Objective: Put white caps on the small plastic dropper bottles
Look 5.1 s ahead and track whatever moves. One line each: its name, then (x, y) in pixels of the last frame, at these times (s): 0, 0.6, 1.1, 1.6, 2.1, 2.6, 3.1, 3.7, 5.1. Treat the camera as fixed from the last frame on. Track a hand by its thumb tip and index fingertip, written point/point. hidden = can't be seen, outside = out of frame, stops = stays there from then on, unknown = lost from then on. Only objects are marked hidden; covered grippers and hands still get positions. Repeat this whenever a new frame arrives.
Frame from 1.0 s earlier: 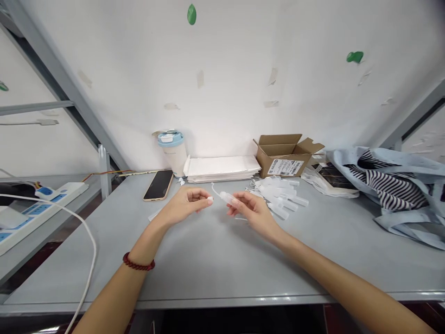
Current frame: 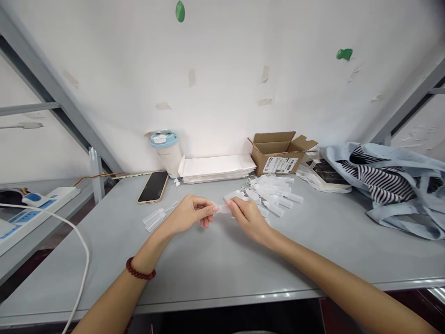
left hand: (220, 209)/(215, 219) (225, 210)/(224, 212) (225, 208)/(221, 220) (220, 206)/(222, 210) (220, 204)/(219, 216) (222, 204)/(221, 215) (224, 207)/(218, 222) (223, 213)/(225, 217) (185, 187)/(186, 190)
right hand: (228, 201)/(233, 216) (224, 202)/(229, 218) (227, 198)/(234, 216) (228, 200)/(230, 210) (228, 201)/(225, 205) (229, 197)/(233, 208) (230, 199)/(232, 210) (229, 199)/(250, 207) (220, 229)/(216, 231)

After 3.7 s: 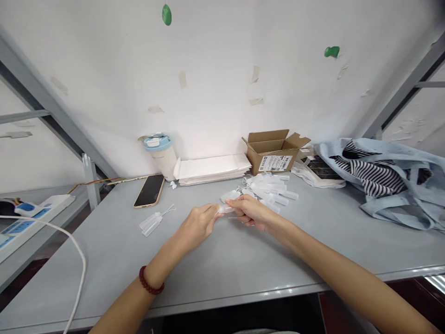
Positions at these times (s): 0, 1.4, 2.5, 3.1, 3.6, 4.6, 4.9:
small translucent dropper bottle: (152, 226) hidden (149, 227) (179, 216) (221, 209) stops
small translucent dropper bottle: (148, 221) (148, 221) (148, 221) (148, 221) (195, 217) hidden hidden
small white cap: hidden hidden (160, 180) (182, 188) (205, 195) (219, 210) (219, 211)
left hand: (219, 214)/(221, 218) (182, 190)/(182, 192) (162, 180)/(162, 179) unknown
right hand: (224, 199)/(245, 207) (217, 230)/(212, 232) (153, 223)/(159, 233) (182, 216)/(191, 226) (222, 212)/(230, 220) (224, 217)/(223, 216) (226, 212)/(228, 222)

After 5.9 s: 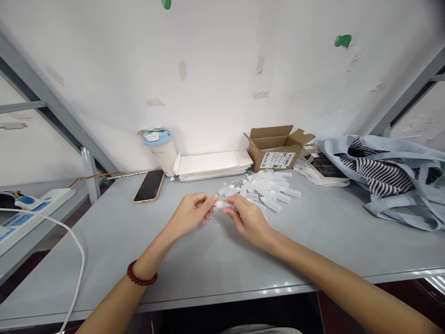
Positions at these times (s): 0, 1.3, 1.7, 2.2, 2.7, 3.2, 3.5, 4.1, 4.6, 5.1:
small translucent dropper bottle: (225, 204) (229, 209) (226, 206) (227, 210) (230, 210) (252, 177) hidden hidden hidden hidden
small translucent dropper bottle: hidden hidden hidden hidden hidden (194, 218) (194, 218) (194, 218) (202, 219) (210, 221)
left hand: (220, 199)/(216, 211) (224, 209)/(218, 225) (222, 206)/(223, 211) (223, 207)/(220, 225) (225, 211)/(228, 220) (194, 189)/(196, 184) (175, 184)/(179, 179) (172, 186)/(178, 179) (169, 185)/(175, 178) (174, 187)/(179, 183)
right hand: (227, 208)/(225, 206) (229, 211)/(223, 206) (228, 210)/(220, 203) (228, 214)/(224, 210) (228, 206)/(235, 220) (252, 178)/(250, 178) (253, 181)/(253, 174) (226, 210)/(220, 209) (196, 221)/(184, 224) (214, 217)/(204, 221)

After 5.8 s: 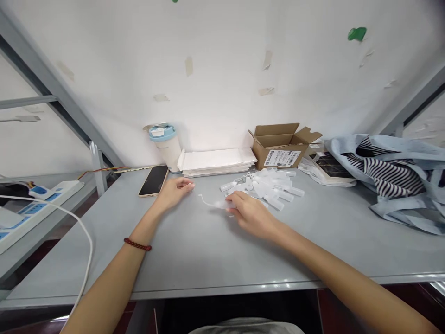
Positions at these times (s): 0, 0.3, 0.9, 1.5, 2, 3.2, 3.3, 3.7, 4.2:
small translucent dropper bottle: (222, 204) (233, 191) (228, 196) (228, 197) (227, 198) (231, 191) (231, 190) (232, 195) (230, 195)
small white cap: (193, 185) (215, 195) (218, 196) (219, 197) (220, 198) (218, 191) (219, 192) (220, 194) (222, 196)
left hand: (193, 184)/(193, 185) (215, 195)/(216, 197) (222, 199)/(225, 193) (220, 197)/(222, 196) (222, 201)/(216, 200) (221, 189)/(221, 195) (221, 189)/(221, 193) (222, 194)/(222, 206) (225, 198)/(224, 205)
right hand: (230, 209)/(225, 205) (235, 196)/(233, 192) (234, 201)/(230, 195) (232, 201)/(228, 198) (232, 196)/(228, 200) (237, 193)/(231, 187) (238, 193)/(231, 188) (235, 197)/(230, 192) (234, 190)/(233, 195)

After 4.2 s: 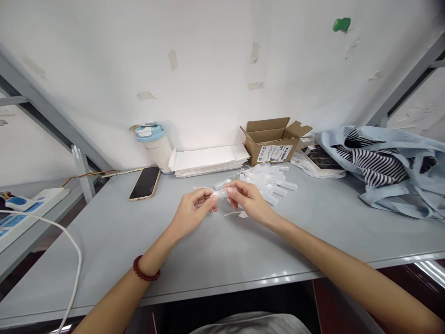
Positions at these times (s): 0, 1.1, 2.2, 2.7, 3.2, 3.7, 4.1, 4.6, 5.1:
left hand: (218, 197)/(218, 204) (217, 203)/(218, 208) (218, 195)/(218, 213) (208, 186)/(211, 196) (213, 192)/(217, 202) (213, 192)/(216, 203) (214, 195)/(217, 203) (216, 197)/(217, 208) (212, 192)/(213, 201)
right hand: (227, 189)/(227, 194) (226, 188)/(234, 199) (221, 201)/(217, 201) (223, 197)/(218, 198) (222, 198)/(220, 203) (222, 198)/(223, 208) (223, 198)/(229, 211) (223, 199)/(227, 212) (224, 193)/(233, 209)

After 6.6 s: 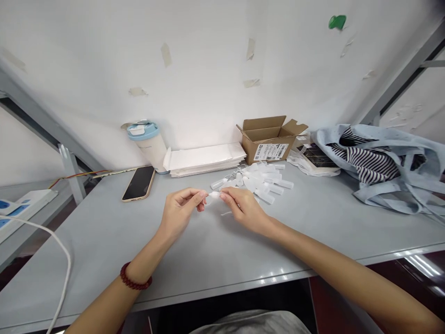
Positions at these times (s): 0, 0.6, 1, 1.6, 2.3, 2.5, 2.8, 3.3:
small translucent dropper bottle: (218, 195) (220, 191) (217, 193) (195, 183) (191, 179) stops
small white cap: (214, 194) (215, 190) (211, 193) (188, 183) (183, 181) stops
left hand: (205, 193)/(207, 201) (200, 185)/(207, 192) (205, 190)/(205, 197) (184, 181)/(184, 184) (197, 187)/(197, 190) (205, 191)/(206, 195) (203, 188)/(209, 191) (206, 192)/(207, 200)
right hand: (222, 195)/(221, 205) (223, 190)/(219, 196) (220, 195)/(217, 193) (231, 195)/(232, 199) (228, 204)/(231, 203) (223, 201)/(224, 202) (223, 197)/(225, 205) (223, 195)/(228, 207)

